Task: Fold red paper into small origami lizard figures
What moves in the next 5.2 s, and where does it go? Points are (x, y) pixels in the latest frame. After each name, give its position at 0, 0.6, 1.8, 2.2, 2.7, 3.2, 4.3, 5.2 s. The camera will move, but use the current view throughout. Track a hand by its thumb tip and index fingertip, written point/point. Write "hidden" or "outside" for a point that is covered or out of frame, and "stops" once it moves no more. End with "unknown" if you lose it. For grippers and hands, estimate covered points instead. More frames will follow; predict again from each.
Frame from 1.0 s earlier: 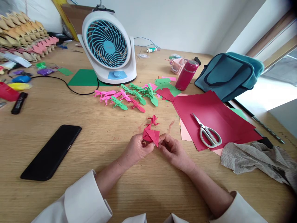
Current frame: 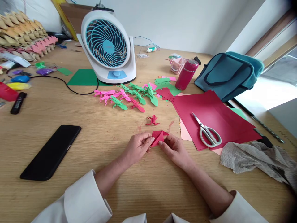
left hand: (154, 138)/(156, 143) (157, 142)/(152, 148) (155, 139)/(153, 141) (155, 138)/(153, 140) (154, 138)/(154, 141) (155, 139)/(153, 144) (156, 142)/(153, 149) (155, 140)/(156, 148)
right hand: (159, 142)/(158, 144) (159, 143)/(160, 145) (162, 139)/(163, 135) (160, 142)/(158, 141) (160, 142)/(159, 142) (161, 140)/(161, 141) (161, 139)/(163, 139) (159, 142)/(161, 138)

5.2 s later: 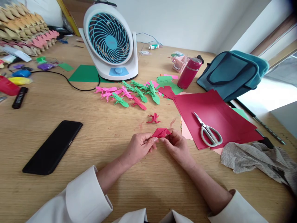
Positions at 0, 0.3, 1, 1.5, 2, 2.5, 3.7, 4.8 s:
partly folded red origami paper: (161, 133) (162, 134) (160, 135) (158, 138) (159, 139) (161, 137) (164, 135) (167, 135)
right hand: (160, 140)/(162, 136) (161, 140)/(162, 140) (159, 141)/(162, 141) (158, 143)/(163, 145) (159, 142)/(165, 148) (162, 138)/(165, 145) (160, 139)/(159, 140) (160, 139)/(160, 141)

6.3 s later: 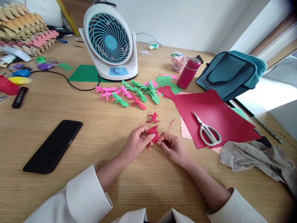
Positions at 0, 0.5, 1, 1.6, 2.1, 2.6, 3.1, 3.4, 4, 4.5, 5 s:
partly folded red origami paper: (154, 134) (155, 136) (153, 134) (155, 136) (155, 136) (158, 141) (162, 142) (160, 140) (157, 148) (157, 150) (157, 153)
left hand: (156, 135)/(151, 138) (158, 137)/(153, 141) (154, 133)/(147, 139) (156, 135)/(150, 140) (157, 135)/(153, 138) (162, 140)/(157, 139) (162, 143)/(158, 143) (158, 143)/(160, 143) (153, 145)/(156, 147) (154, 152)/(160, 150) (155, 159)/(158, 157)
right hand: (157, 142)/(160, 147) (157, 142)/(161, 148) (156, 143)/(160, 149) (155, 145)/(162, 152) (154, 147)/(165, 153) (163, 137)/(161, 134) (163, 138)/(163, 137) (164, 138)/(163, 139) (163, 149)/(161, 150) (161, 149)/(160, 151) (162, 159)/(159, 157)

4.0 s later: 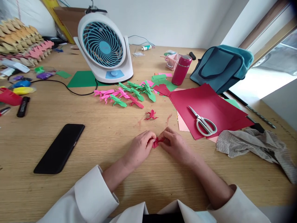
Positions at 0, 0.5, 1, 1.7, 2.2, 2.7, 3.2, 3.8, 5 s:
partly folded red origami paper: (156, 142) (156, 144) (157, 146) (157, 148) stops
left hand: (152, 140)/(155, 142) (154, 146)/(159, 143) (155, 152)/(158, 151) (151, 158)/(160, 150) (154, 151)/(159, 150) (154, 149)/(156, 151) (154, 149)/(157, 152) (155, 148)/(156, 151) (149, 158)/(159, 149)
right hand: (162, 142)/(160, 144) (160, 143)/(159, 145) (162, 152)/(159, 150) (163, 157)/(158, 154) (164, 151)/(160, 153) (163, 149)/(162, 151) (163, 149)/(163, 152) (164, 147)/(164, 150) (164, 146)/(164, 150)

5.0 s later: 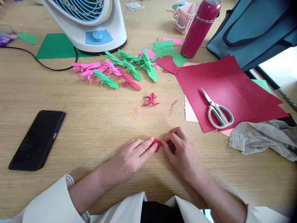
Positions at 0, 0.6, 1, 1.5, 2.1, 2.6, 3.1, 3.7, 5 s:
partly folded red origami paper: (158, 144) (158, 144) (158, 145) (158, 145) (158, 145) (158, 144) (157, 145) (155, 146) (159, 164)
left hand: (146, 155)/(158, 145) (146, 156)/(157, 146) (147, 155)/(157, 145) (147, 156)/(157, 146) (147, 156)/(157, 145) (146, 156)/(157, 145) (143, 155)/(156, 144) (144, 155)/(157, 145) (169, 161)/(162, 154)
right hand: (165, 141)/(165, 146) (169, 142)/(165, 144) (166, 158)/(156, 146) (166, 158)/(156, 144) (166, 159)/(158, 144) (162, 159)/(157, 146) (161, 158)/(160, 143) (162, 155)/(160, 144) (172, 150)/(164, 145)

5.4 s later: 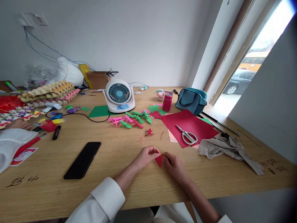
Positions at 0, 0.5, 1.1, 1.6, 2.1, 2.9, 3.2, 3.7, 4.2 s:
partly folded red origami paper: (159, 160) (153, 150) (152, 142) (152, 145) stops
left hand: (162, 155)/(159, 155) (154, 145)/(152, 146) (152, 140)/(150, 140) (152, 144)/(150, 146) stops
right hand: (164, 157)/(160, 158) (160, 155)/(158, 154) (149, 143)/(153, 150) (151, 146)/(155, 152) (151, 146)/(153, 150) stops

